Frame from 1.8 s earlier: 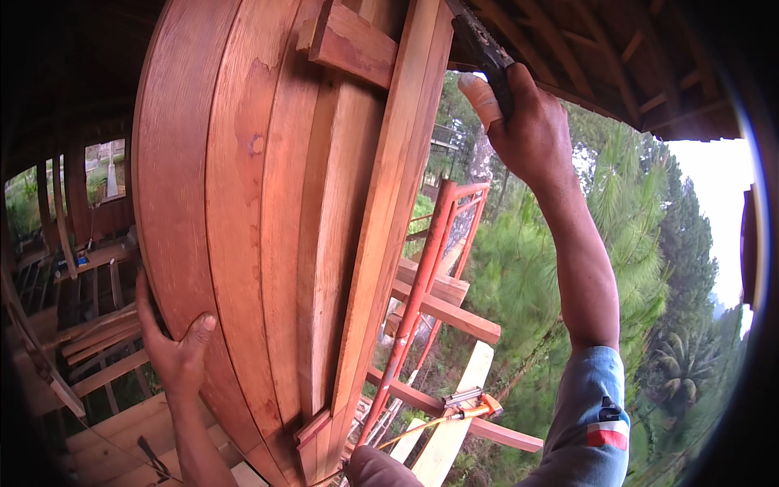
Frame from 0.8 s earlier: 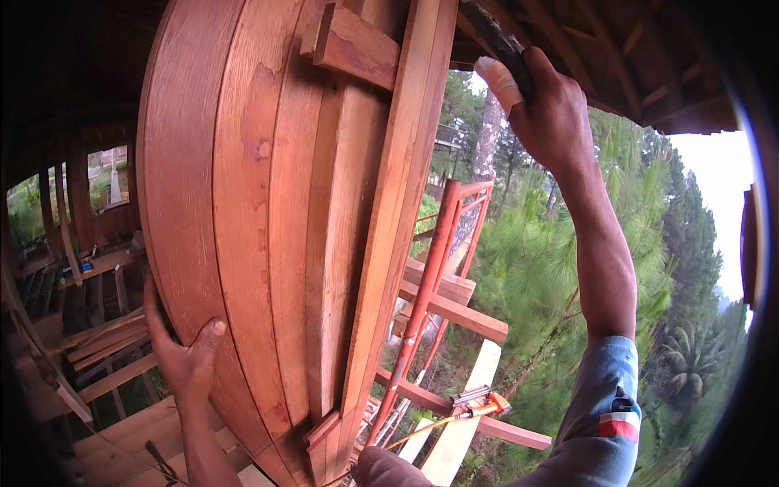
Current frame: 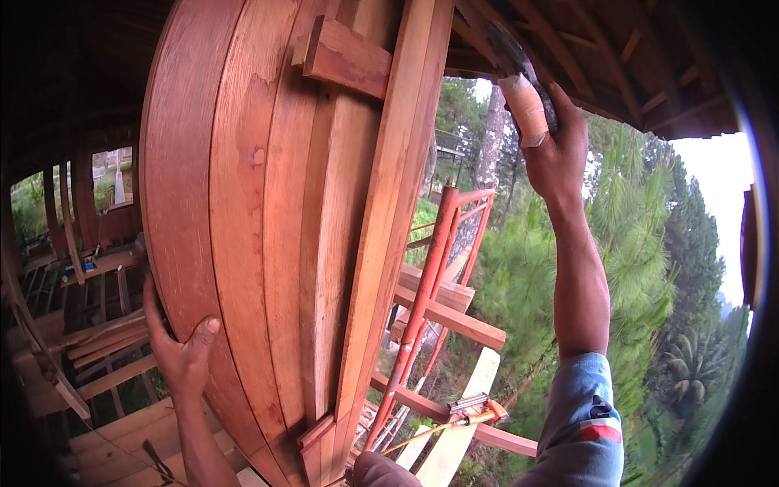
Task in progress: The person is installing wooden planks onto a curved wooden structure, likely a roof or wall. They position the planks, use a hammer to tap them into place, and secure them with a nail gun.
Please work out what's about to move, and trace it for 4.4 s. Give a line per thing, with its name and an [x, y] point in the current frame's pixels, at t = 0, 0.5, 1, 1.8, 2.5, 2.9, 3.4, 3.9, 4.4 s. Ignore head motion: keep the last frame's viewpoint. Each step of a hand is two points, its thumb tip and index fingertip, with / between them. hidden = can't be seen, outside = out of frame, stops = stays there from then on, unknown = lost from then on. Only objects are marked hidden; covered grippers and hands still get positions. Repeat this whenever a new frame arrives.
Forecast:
hand saw with black handle: [505, 46] [525, 49] [511, 40] [458, 18] [464, 24] [486, 43] [490, 48] [515, 60] [520, 56]
right hand: [511, 88]/[526, 100] [533, 82]/[538, 81] [515, 90]/[520, 78] [440, 43]/[457, 74] [442, 32]/[462, 58] [473, 64]/[492, 88] [481, 78]/[503, 100] [513, 94]/[523, 109] [517, 90]/[532, 91]

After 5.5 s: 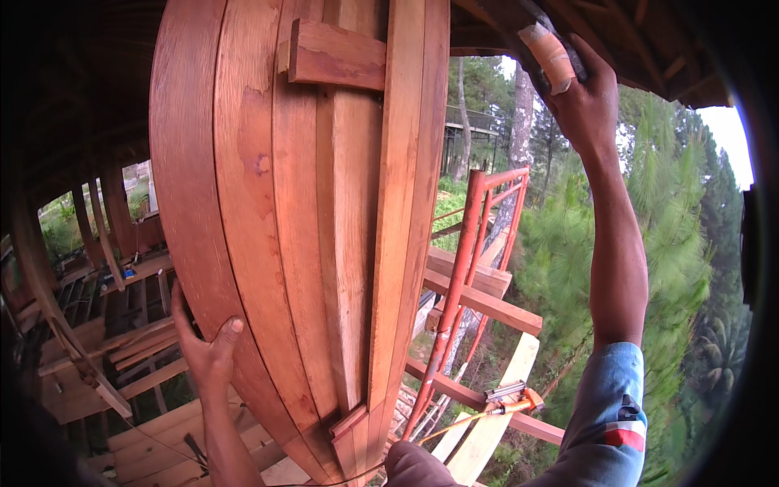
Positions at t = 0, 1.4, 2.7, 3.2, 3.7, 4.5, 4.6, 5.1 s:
hand saw with black handle: [521, 17] [456, 0] [528, 110] [413, 96] [423, 96] [405, 15] [410, 10] outside
left hand: [241, 317]/[178, 281] [243, 317]/[181, 281] [241, 321]/[181, 283] [234, 319]/[176, 285] [296, 39]/[283, 6] [313, 41]/[297, 29] [318, 44]/[304, 30] [329, 38]/[313, 32]
right hand: [552, 56]/[554, 34] [437, 13]/[463, 31] [487, 181]/[513, 175] [378, 179]/[413, 186] [379, 181]/[413, 188] [360, 66]/[398, 89] [366, 42]/[407, 69] [377, 20]/[418, 42]

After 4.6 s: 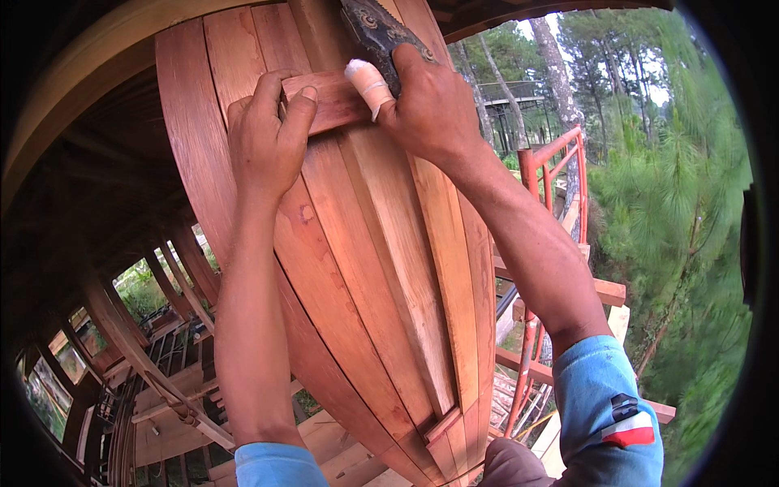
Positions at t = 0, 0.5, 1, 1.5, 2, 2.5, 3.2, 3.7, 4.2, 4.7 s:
hand saw with black handle: [377, 27] [364, 11] [372, 27] [404, 4] [395, 8] outside [399, 1] [399, 12] [396, 13] [410, 8]
left hand: [312, 93]/[296, 82] [317, 86]/[304, 82] [314, 86]/[301, 82] [318, 83]/[306, 72] [322, 83]/[307, 71] [318, 85]/[304, 72] stops
right hand: [351, 75]/[404, 82] [353, 50]/[404, 52] [357, 61]/[405, 69] [377, 14]/[405, 13] [365, 32]/[417, 44] [398, 31]/[414, 28] [427, 28]/[427, 35] outside [407, 2]/[411, 13] [437, 14]/[447, 38]

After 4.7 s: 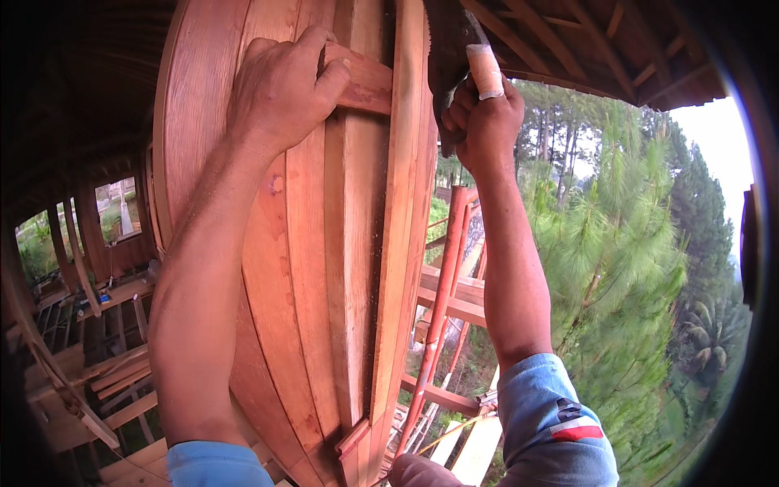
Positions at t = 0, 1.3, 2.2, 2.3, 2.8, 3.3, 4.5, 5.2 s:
hand saw with black handle: [453, 39] [439, 21] [457, 30] [427, 32] [447, 36] [450, 26] [455, 20] [450, 17]
right hand: [472, 54]/[468, 75] [454, 49]/[446, 49] [461, 75]/[456, 64] [444, 30]/[436, 30] [467, 54]/[464, 57] [452, 68]/[454, 64] [467, 65]/[457, 53] [437, 31]/[457, 62]

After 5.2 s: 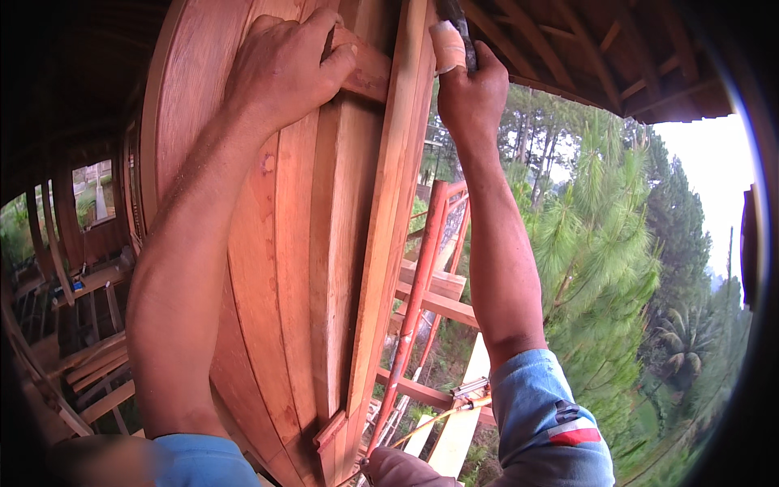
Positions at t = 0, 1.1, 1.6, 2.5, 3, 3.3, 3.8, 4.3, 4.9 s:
hand saw with black handle: [453, 16] [458, 22] [459, 60] [477, 29] [473, 29] [465, 27] [462, 48] [454, 47] [470, 63]
right hand: [439, 27]/[452, 59] [433, 31]/[454, 63] [443, 78]/[459, 104] [448, 35]/[461, 52] [475, 59]/[478, 65] [461, 45]/[471, 54] [461, 91]/[481, 109] [450, 87]/[472, 103] [466, 92]/[484, 110]

